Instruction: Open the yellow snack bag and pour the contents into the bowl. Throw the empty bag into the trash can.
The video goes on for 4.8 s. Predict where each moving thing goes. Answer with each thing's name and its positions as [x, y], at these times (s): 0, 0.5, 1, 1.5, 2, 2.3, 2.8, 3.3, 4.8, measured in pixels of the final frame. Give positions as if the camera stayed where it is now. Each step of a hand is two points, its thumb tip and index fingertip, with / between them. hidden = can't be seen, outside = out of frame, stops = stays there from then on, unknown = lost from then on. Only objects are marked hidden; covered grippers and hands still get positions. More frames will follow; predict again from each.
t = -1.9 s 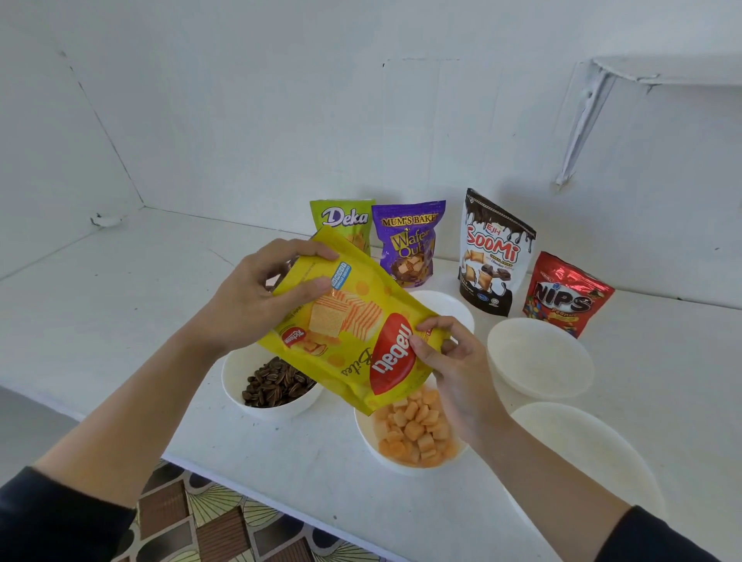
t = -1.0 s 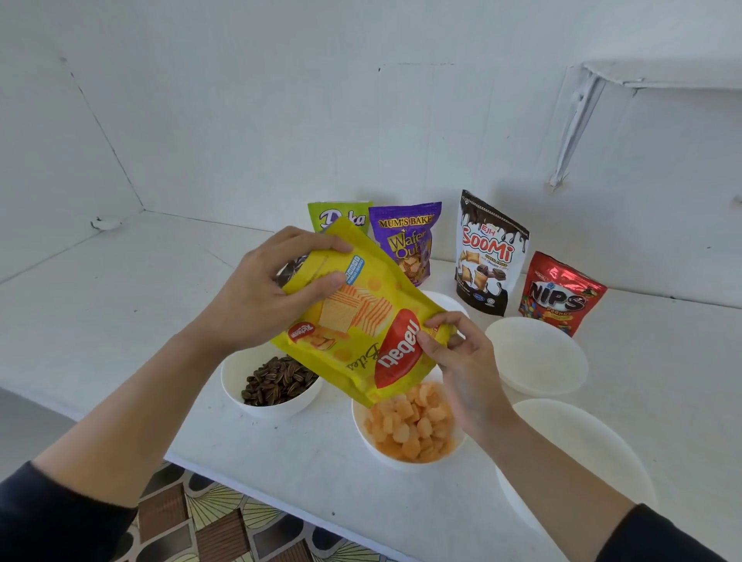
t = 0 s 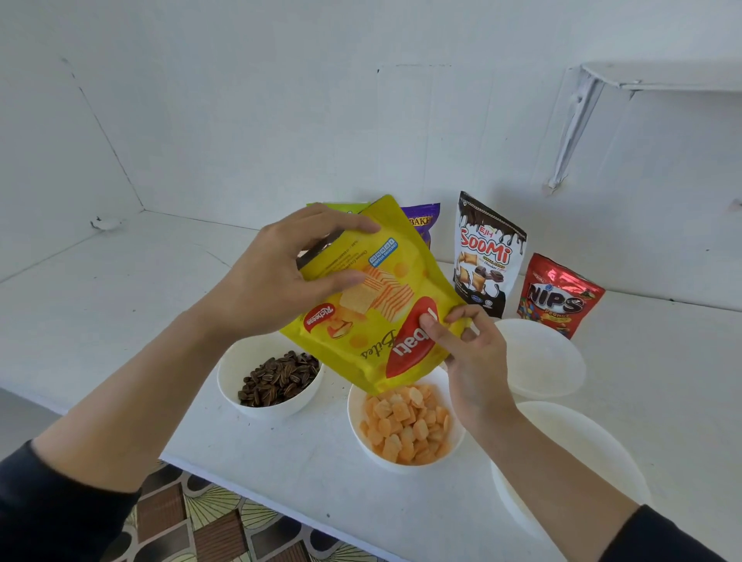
yellow Nabati snack bag: [373, 299] [375, 292] [353, 300] [345, 323] [331, 308] [263, 298] outside outside outside
left hand: [363, 269]/[373, 227] [362, 258]/[368, 221] [307, 279]/[296, 250] [311, 333]/[277, 299] [307, 282]/[312, 270] [226, 272]/[226, 245] outside outside outside
right hand: [427, 319]/[446, 320] [430, 308]/[448, 311] [403, 313]/[452, 275] [390, 315]/[403, 294] [363, 277]/[364, 242] [310, 234]/[319, 218] outside outside outside

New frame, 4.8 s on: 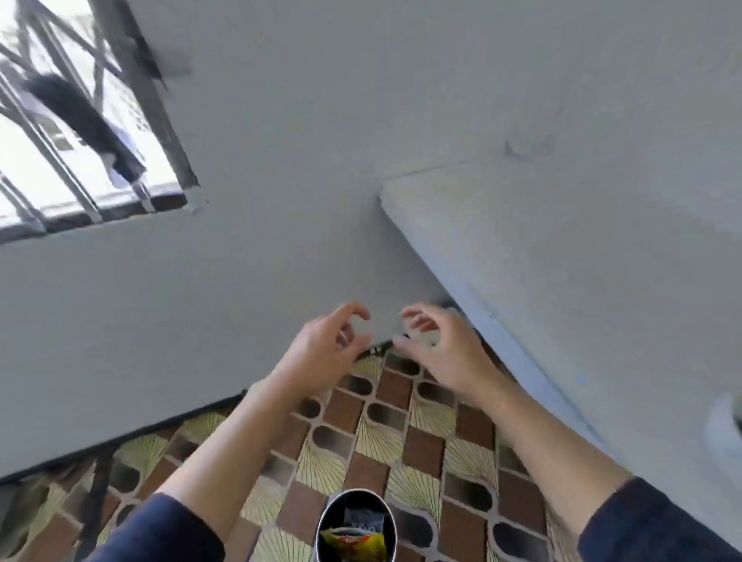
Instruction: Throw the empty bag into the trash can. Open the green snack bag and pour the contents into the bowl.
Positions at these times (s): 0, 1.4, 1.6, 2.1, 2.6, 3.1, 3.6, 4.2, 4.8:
green Deka snack bag: outside outside outside outside outside [727, 317] [707, 311] [732, 312] outside
left hand: [370, 332]/[373, 320] outside outside outside [717, 246]/[728, 251] [736, 271]/[729, 280] [695, 260]/[694, 268] outside [732, 255]/outside
right hand: [391, 338]/[397, 317] outside outside outside outside outside outside outside outside

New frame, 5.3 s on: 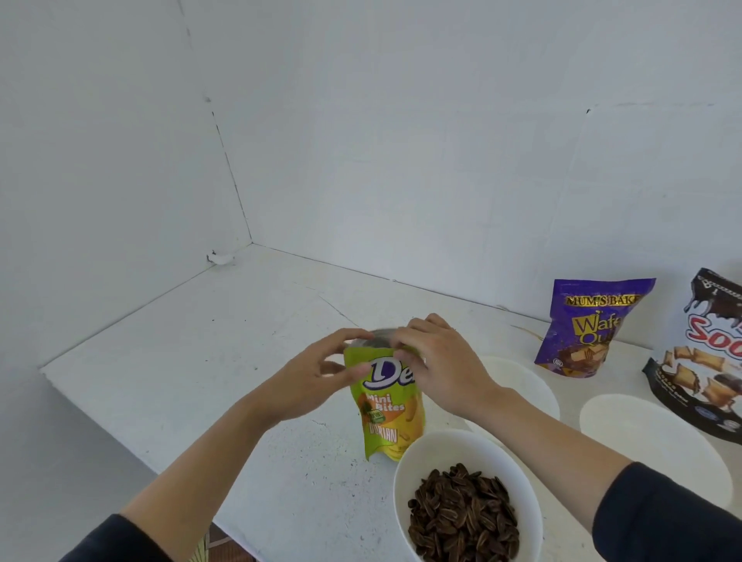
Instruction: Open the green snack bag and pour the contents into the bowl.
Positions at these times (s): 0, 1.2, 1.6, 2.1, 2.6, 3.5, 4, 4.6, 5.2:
green Deka snack bag: [387, 397] [445, 317] [453, 315] [463, 310] [458, 324] [464, 305] [471, 314] [476, 301] [494, 273]
left hand: [370, 364]/[376, 337] [406, 321]/[408, 311] [414, 311]/[421, 311] [430, 308]/[423, 293] [443, 327]/[436, 294] [454, 294]/[453, 259] [464, 301]/[465, 268] [470, 285]/[475, 253] [503, 243]/[495, 209]
right hand: [394, 348]/[393, 350] [479, 261]/[487, 260] [492, 261]/[493, 255] [501, 271]/[503, 250] [501, 308]/[509, 301] [504, 304]/[519, 298] [496, 321]/[521, 314] [500, 306]/[522, 311] [522, 287]/[541, 300]

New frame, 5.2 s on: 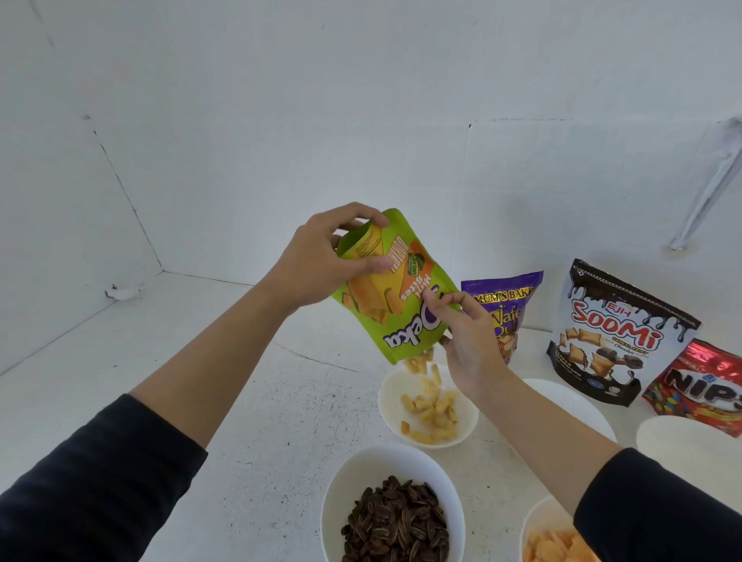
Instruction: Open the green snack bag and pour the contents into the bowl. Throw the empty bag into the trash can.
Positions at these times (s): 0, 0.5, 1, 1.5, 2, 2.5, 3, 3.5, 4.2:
green Deka snack bag: [394, 286] [397, 329] [401, 328] [376, 302] [351, 364] [281, 486] outside outside outside
left hand: [395, 257]/[385, 225] [400, 300]/[393, 270] [396, 303]/[403, 272] [350, 287]/[342, 262] [317, 394]/[288, 375] outside/[221, 493] outside unknown
right hand: [424, 295]/[441, 306] [426, 321]/[442, 341] [430, 321]/[442, 342] [407, 315]/[445, 307] [378, 347]/[397, 321] [301, 379]/[305, 371] outside outside outside

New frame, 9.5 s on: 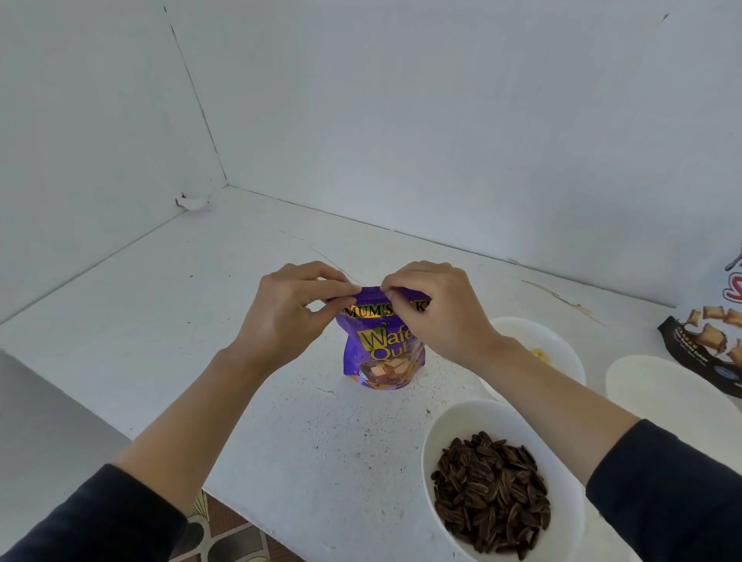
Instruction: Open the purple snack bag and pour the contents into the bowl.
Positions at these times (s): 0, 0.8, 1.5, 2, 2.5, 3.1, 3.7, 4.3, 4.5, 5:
purple wafer snack bag: [383, 338] [377, 337] [383, 342] [391, 346] [385, 342] [383, 337] [388, 322] [390, 318] [399, 321] [422, 290]
left hand: [347, 297]/[352, 287] [348, 297]/[349, 287] [362, 298]/[365, 300] [360, 321]/[373, 317] [356, 309]/[372, 306] [371, 292]/[372, 280] [380, 273]/[383, 261] [360, 259]/[364, 243] [380, 260]/[375, 256] [394, 299]/[387, 264]
right hand: [391, 288]/[385, 289] [368, 289]/[368, 286] [379, 295]/[373, 301] [388, 307]/[378, 312] [387, 307]/[381, 312] [393, 298]/[390, 300] [415, 292]/[409, 290] [427, 296]/[422, 293] [417, 297]/[422, 291] [434, 225]/[437, 227]

